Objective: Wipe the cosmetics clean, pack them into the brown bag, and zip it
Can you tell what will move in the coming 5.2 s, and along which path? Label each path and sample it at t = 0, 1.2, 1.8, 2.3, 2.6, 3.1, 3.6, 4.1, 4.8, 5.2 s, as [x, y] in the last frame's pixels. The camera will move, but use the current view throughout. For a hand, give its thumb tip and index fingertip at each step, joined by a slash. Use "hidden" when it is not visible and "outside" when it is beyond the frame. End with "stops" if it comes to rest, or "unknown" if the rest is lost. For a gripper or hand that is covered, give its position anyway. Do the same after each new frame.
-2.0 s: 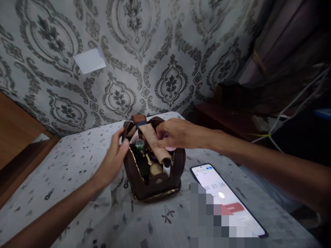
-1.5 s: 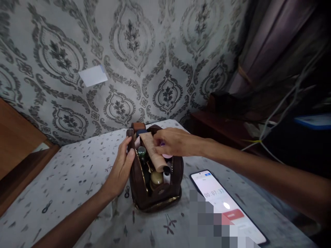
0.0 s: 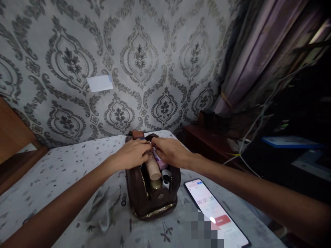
beige cosmetic tube: [152, 165] [157, 173] [157, 173] [157, 173] [157, 173] [151, 158] [152, 160] stops
small pink-red lip tint bottle: hidden [160, 150] [150, 163] [150, 165] [149, 166] hidden hidden hidden [146, 165] [146, 165]
left hand: [147, 153]/[148, 154] [169, 160]/[168, 147] [153, 176]/[156, 142] [138, 173]/[140, 149] [140, 174]/[144, 164] [146, 166]/[144, 168] [146, 163]/[143, 167] [148, 163]/[146, 165] [132, 145]/[132, 137] [132, 145]/[134, 139]
right hand: [157, 148]/[153, 147] [154, 135]/[155, 135] [150, 153]/[150, 147] [146, 172]/[145, 168] [146, 174]/[144, 166] [149, 177]/[145, 161] [155, 177]/[152, 176] [159, 178]/[154, 179] [163, 160]/[155, 152] [146, 170]/[144, 161]

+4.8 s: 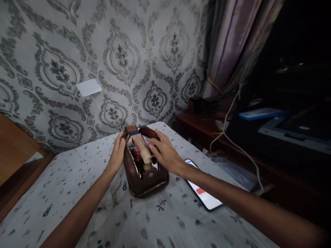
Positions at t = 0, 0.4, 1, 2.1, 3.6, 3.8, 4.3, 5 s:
small pink-red lip tint bottle: [137, 152] [137, 152] [138, 143] [138, 145] [138, 153] stops
left hand: [123, 137]/[124, 131] [123, 137]/[127, 133] [139, 150]/[137, 136] [138, 151]/[137, 144] [125, 154]/[124, 140] [126, 153]/[125, 139] [151, 177]/[134, 149] [146, 169]/[143, 156]
right hand: [150, 145]/[144, 140] [137, 155]/[135, 149] [141, 136]/[144, 138] [143, 138]/[144, 138] [152, 140]/[151, 132] [149, 141]/[148, 133] [153, 159]/[155, 141] [154, 166]/[149, 163]

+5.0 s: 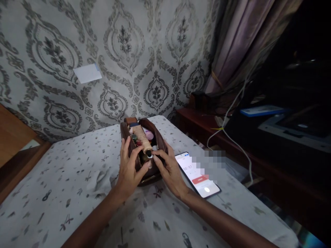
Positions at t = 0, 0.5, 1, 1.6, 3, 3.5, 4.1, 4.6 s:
beige cosmetic tube: [142, 139] [142, 139] [142, 139] [141, 139] [139, 133] [140, 135] [140, 137] [140, 135]
left hand: [146, 159]/[144, 147] [145, 158]/[144, 147] [139, 157]/[135, 141] [128, 142]/[126, 132] [142, 147]/[146, 139] [135, 130]/[143, 132] [141, 121]/[140, 128] [139, 118]/[141, 124]
right hand: [155, 156]/[150, 153] [155, 154]/[157, 144] [143, 150]/[159, 134] [136, 147]/[148, 132] [147, 148]/[145, 137] [143, 143]/[142, 134] [144, 143]/[142, 135] [130, 151]/[138, 140]

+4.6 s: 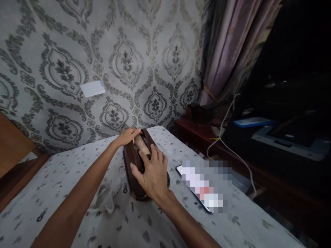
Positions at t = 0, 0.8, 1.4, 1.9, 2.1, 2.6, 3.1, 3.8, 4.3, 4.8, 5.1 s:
beige cosmetic tube: [142, 146] [142, 146] [141, 145] [138, 142] [137, 140] [135, 137] [135, 136] hidden hidden hidden hidden
left hand: [140, 129]/[142, 135] [146, 133]/[147, 135] [144, 134]/[145, 136] [141, 135]/[144, 137] [142, 134]/[145, 137] [132, 126]/[131, 125] [132, 123]/[132, 123] [136, 127]/[137, 124] [135, 140]/[143, 135] stops
right hand: [133, 163]/[140, 152] [133, 163]/[138, 150] [133, 160]/[136, 148] [128, 152]/[129, 143] [130, 147]/[129, 142] stops

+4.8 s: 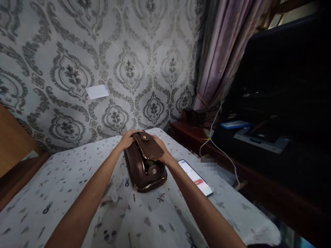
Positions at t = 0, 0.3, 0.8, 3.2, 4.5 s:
left hand: [138, 137]/[144, 133] [138, 138]/[144, 134] [146, 165]/[154, 149] [133, 128]/[131, 126] [140, 123]/[138, 122]
right hand: [147, 144]/[144, 138] [148, 146]/[145, 141] [156, 146]/[149, 142] [139, 166]/[151, 148] [138, 167]/[151, 148]

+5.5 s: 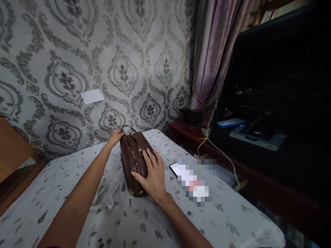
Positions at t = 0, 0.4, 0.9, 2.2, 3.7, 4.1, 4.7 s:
right hand: [132, 170]/[142, 151] [133, 170]/[140, 154] [135, 170]/[139, 155] [138, 170]/[139, 154] [134, 171]/[135, 158] stops

